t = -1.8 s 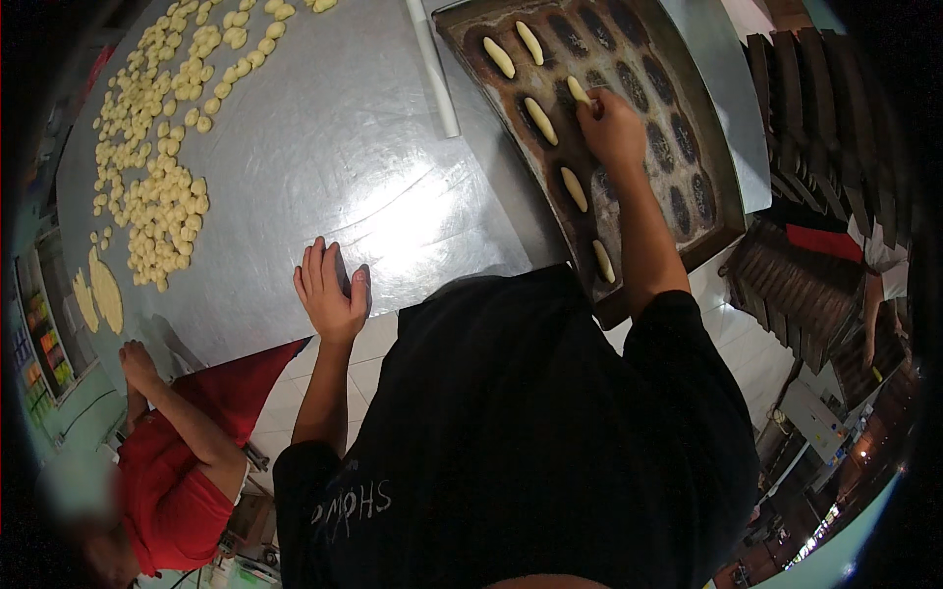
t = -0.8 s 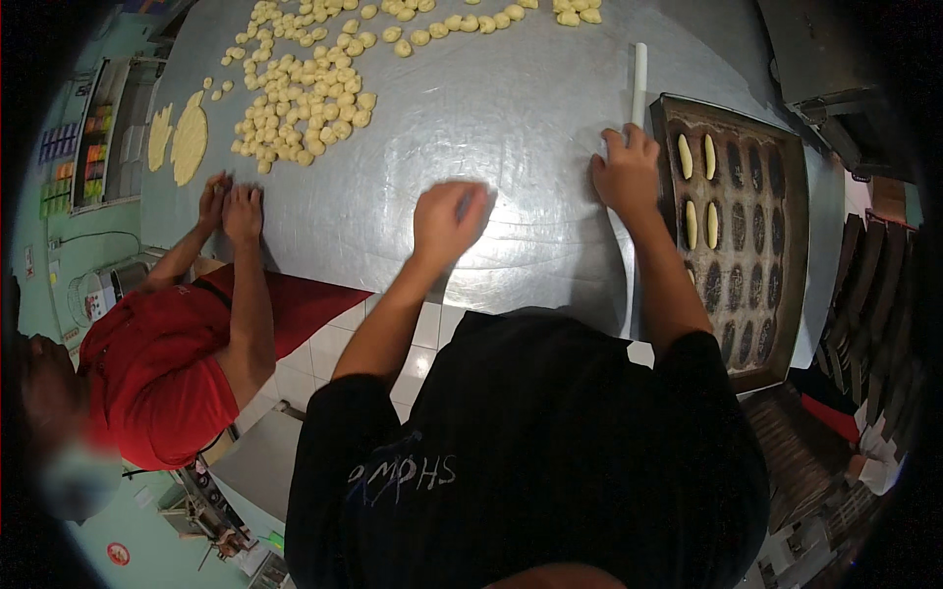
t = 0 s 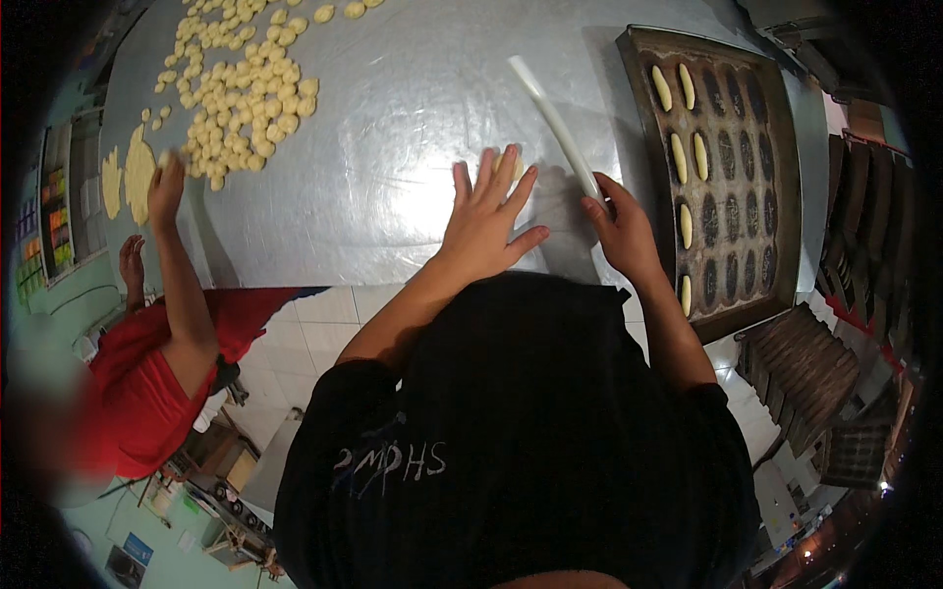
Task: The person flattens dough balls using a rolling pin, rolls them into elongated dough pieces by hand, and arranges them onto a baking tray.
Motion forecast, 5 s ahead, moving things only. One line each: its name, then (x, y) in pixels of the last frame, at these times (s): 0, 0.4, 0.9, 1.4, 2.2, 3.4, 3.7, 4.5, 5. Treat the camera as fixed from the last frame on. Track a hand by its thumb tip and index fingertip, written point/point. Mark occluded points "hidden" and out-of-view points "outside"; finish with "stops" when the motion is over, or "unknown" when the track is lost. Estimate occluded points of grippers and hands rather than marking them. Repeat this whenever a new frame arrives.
white rolling pin: (564, 135) (511, 152) (515, 184) (567, 138) (612, 119) (612, 119) (612, 119) (612, 119) (556, 75)
pale yellow dough piece: (508, 166) (510, 162) (504, 159) (503, 161) (508, 194) (536, 211) (881, 315) (704, 208) (714, 224)
left hand: (536, 227)/(528, 175) (496, 163)/(475, 119) (507, 236)/(472, 174) (514, 220)/(466, 140) (559, 182)/(515, 131) (468, 193)/(454, 165) (454, 188)/(432, 166) (461, 195)/(439, 173) (435, 93)/(427, 78)
right hand: (586, 207)/(589, 179) (531, 136)/(549, 90) (538, 208)/(556, 154) (584, 178)/(574, 143) (534, 305)/(530, 264) (530, 204)/(523, 183) (816, 259)/(819, 241) (699, 212)/(712, 200) (570, 132)/(581, 81)

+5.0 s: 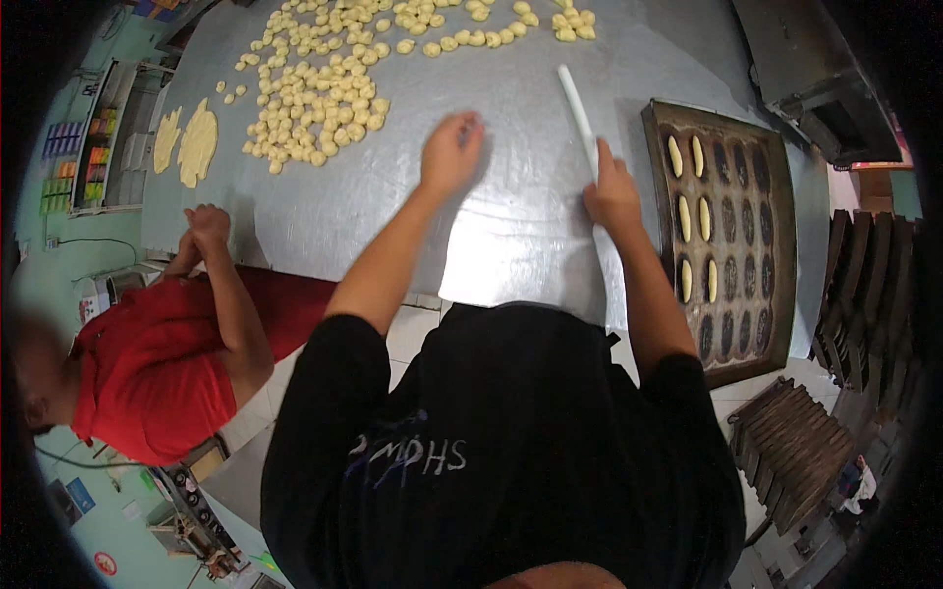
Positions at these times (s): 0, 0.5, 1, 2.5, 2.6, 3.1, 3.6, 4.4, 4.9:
white rolling pin: (585, 133) (600, 221) (549, 239) (614, 159) (614, 159) (614, 159) (614, 159) (614, 159) (611, 203)
pale yellow dough piece: (405, 46) (453, 98) (534, 217) (534, 211) (538, 256) (539, 242) (750, 369) (723, 348) (706, 334)
left hand: (482, 134)/(478, 120) (476, 99)/(474, 86) (510, 251)/(513, 220) (577, 214)/(539, 172) (579, 264)/(546, 220) (521, 168)/(526, 154) (503, 203)/(500, 183) (519, 206)/(519, 194) (421, 50)/(419, 40)
right hand: (591, 187)/(606, 143) (601, 273)/(607, 247) (563, 257)/(565, 221) (555, 335)/(553, 297) (573, 350)/(566, 328) (559, 249)/(549, 230) (724, 383)/(737, 370) (623, 200)/(630, 168) (618, 257)/(629, 220)

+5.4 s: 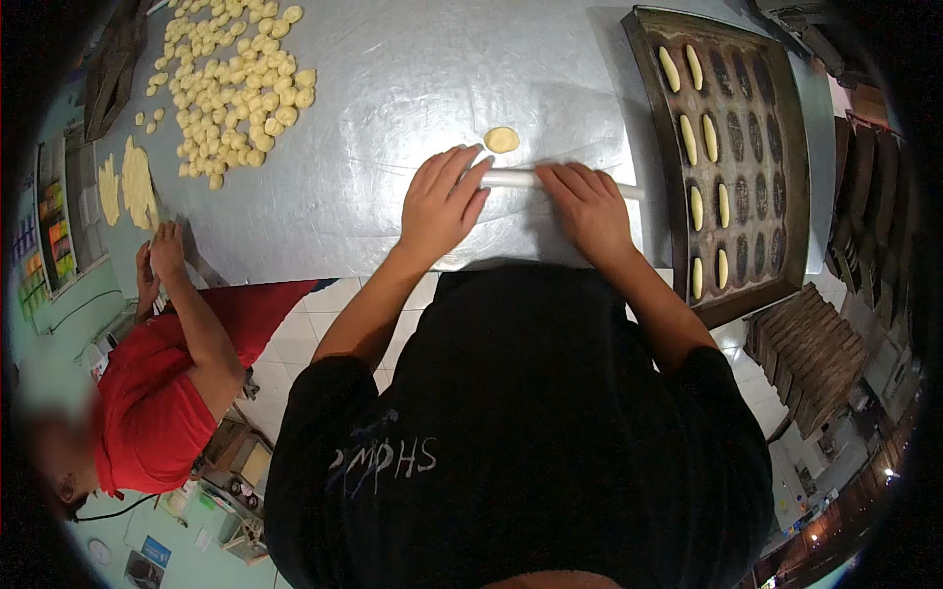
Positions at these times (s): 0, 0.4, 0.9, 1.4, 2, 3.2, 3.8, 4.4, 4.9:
white rolling pin: (538, 180) (507, 126) (622, 66) (622, 66) (622, 66) (622, 66) (508, 162) (554, 81) (555, 41)
pale yellow dough piece: (501, 140) (491, 121) (497, 134) (508, 181) (493, 150) (721, 74) stops
pale yellow dough piece: hidden hidden hidden hidden hidden (360, 6) (512, 146) (511, 127) (506, 131)
left hand: (488, 191)/(488, 150) (492, 132)/(462, 83) (517, 162)/(481, 81) (470, 220)/(418, 166) (477, 213)/(414, 162) (364, 13)/(355, 4) (497, 173)/(479, 129) (530, 189)/(478, 110) (477, 220)/(452, 165)
right hand: (555, 189)/(547, 158) (510, 109)/(534, 61) (499, 123)/(496, 83) (470, 210)/(469, 152) (505, 158)/(496, 142) (590, 96)/(594, 58) (531, 161)/(538, 115) (547, 134)/(549, 98) (465, 162)/(477, 102)

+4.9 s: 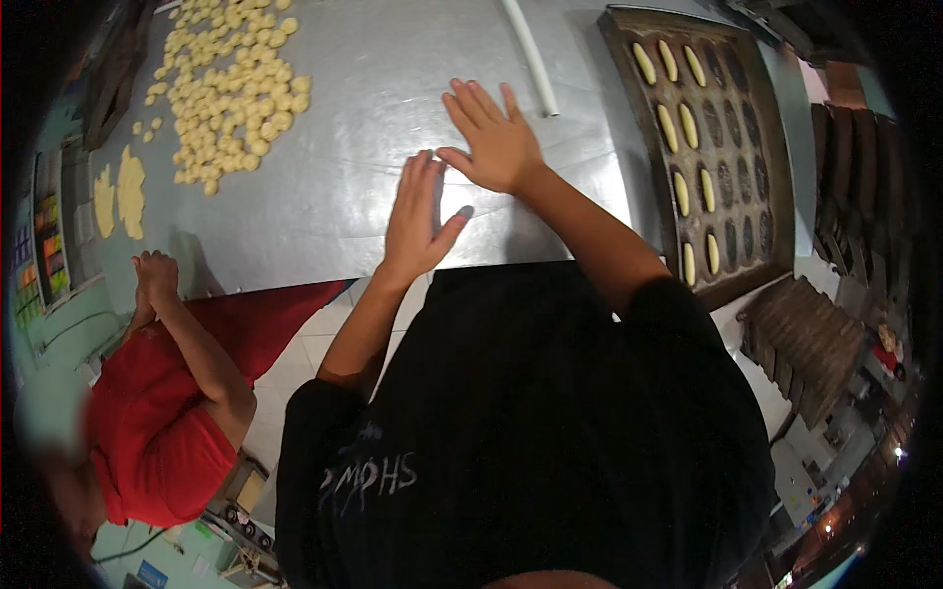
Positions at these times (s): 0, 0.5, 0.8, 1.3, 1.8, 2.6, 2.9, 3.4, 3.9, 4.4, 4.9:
white rolling pin: (529, 52) (529, 52) (529, 52) (529, 52) (517, 48) (503, 126) (508, 164) (540, 67) stops
pale yellow dough piece: (489, 133) (486, 138) (496, 133) (701, 114) (710, 118) stops
pale yellow dough piece: hidden hidden hidden outside (356, 0) (491, 134) (486, 130) (497, 173) (500, 197) (481, 157) (727, 182)
left hand: (466, 219)/(440, 165) (461, 223)/(411, 159) (460, 218)/(415, 160) (451, 219)/(415, 164) (368, 5)/outside (454, 112)/(427, 77) (501, 190)/(467, 137) (517, 219)/(491, 141) (464, 233)/(420, 185) (465, 223)/(417, 175) (443, 208)/(410, 171)
right hand: (452, 164)/(461, 106) (450, 112)/(445, 81) (520, 132)/(511, 118) (695, 128)/(716, 121) (551, 105)/(550, 69) (491, 105)/(508, 53) (532, 172)/(524, 137) (492, 185)/(502, 129) (457, 226)/(462, 166) (477, 153)/(470, 130) (724, 197)/(736, 186)

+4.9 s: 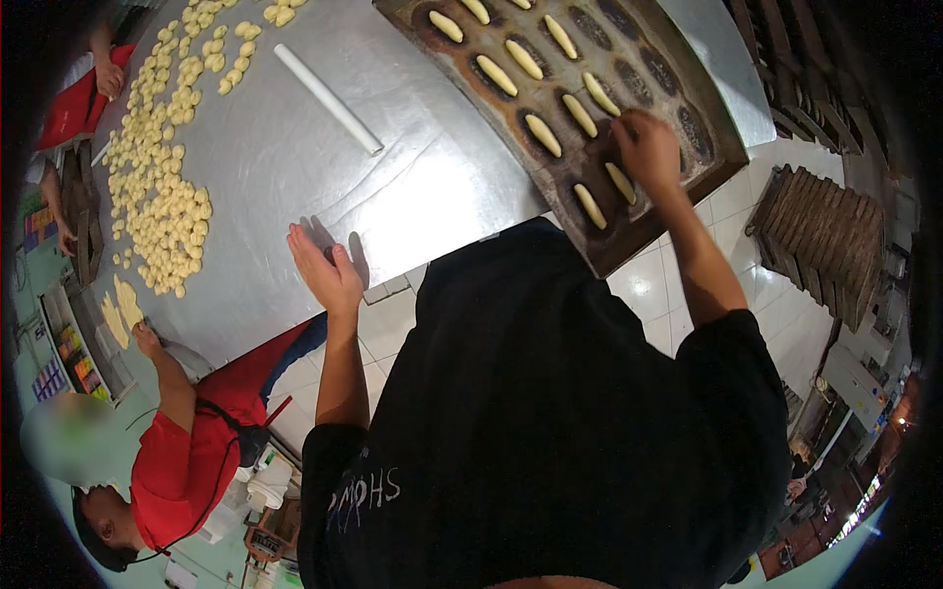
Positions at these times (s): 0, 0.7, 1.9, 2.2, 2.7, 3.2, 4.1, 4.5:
white rolling pin: (327, 97) (327, 97) (365, 198) (353, 163) (376, 93) hidden hidden outside
pale yellow dough piece: hidden hidden (353, 179) (360, 172) (361, 170) (353, 171) (354, 198) (679, 150)
left hand: (336, 247)/(297, 229) (347, 218)/(323, 202) (366, 216)/(344, 191) (341, 167)/(313, 146) (404, 214)/(333, 166) (398, 267)/(364, 227) (353, 255)/(313, 227) (331, 245)/(308, 228)
right hand: (615, 113)/(625, 94) (503, 88)/(507, 65) (418, 184)/(405, 156) (355, 141)/(353, 88) (402, 159)/(376, 132) (339, 207)/(329, 152) (365, 193)/(366, 189) (683, 179)/(698, 164)

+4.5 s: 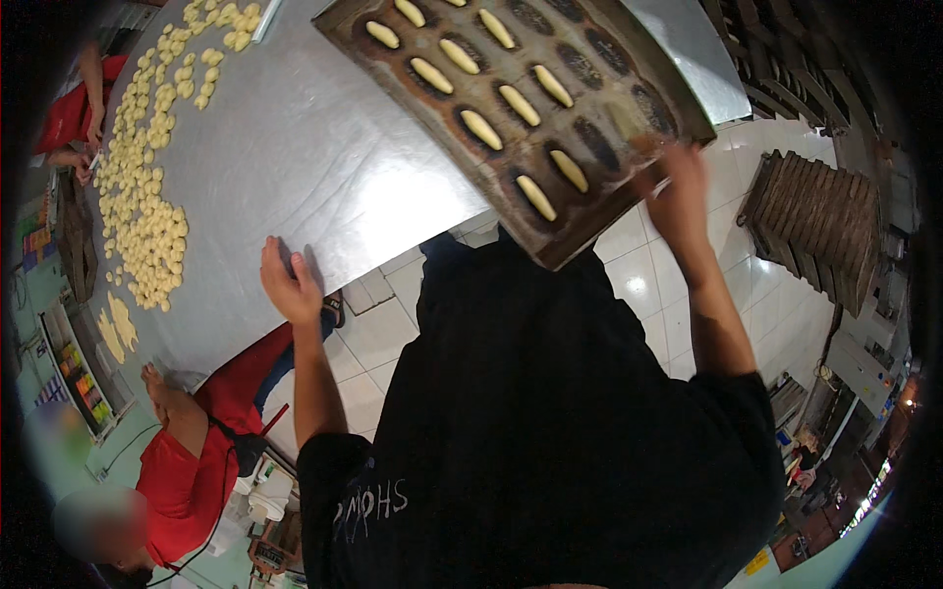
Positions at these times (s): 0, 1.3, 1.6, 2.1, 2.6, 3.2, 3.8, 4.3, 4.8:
white rolling pin: (268, 18) (268, 18) (268, 18) outside (288, 107) (348, 166) (340, 187) (323, 187) (338, 174)
pale yellow dough piece: (631, 130) (604, 144) stops
pale yellow dough piece: hidden hidden (201, 100) (224, 71) (313, 181) (308, 175) (293, 203) (324, 187) (321, 184)
left hand: (297, 256)/(275, 240) (334, 251)/(315, 225) (289, 189)/(272, 175) (240, 72)/(233, 66) (321, 190)/(319, 163) (337, 133)/(296, 117) (274, 204)/(251, 183) (311, 190)/(276, 166) (355, 244)/(298, 211)
right hand: (642, 163)/(657, 145) (426, 135)/(424, 103) (278, 118)/(274, 96) (303, 29)/(316, 18) (339, 150)/(332, 146) (409, 198)/(401, 207) (413, 197)/(403, 170) (333, 177)/(332, 123) (376, 178)/(358, 157)

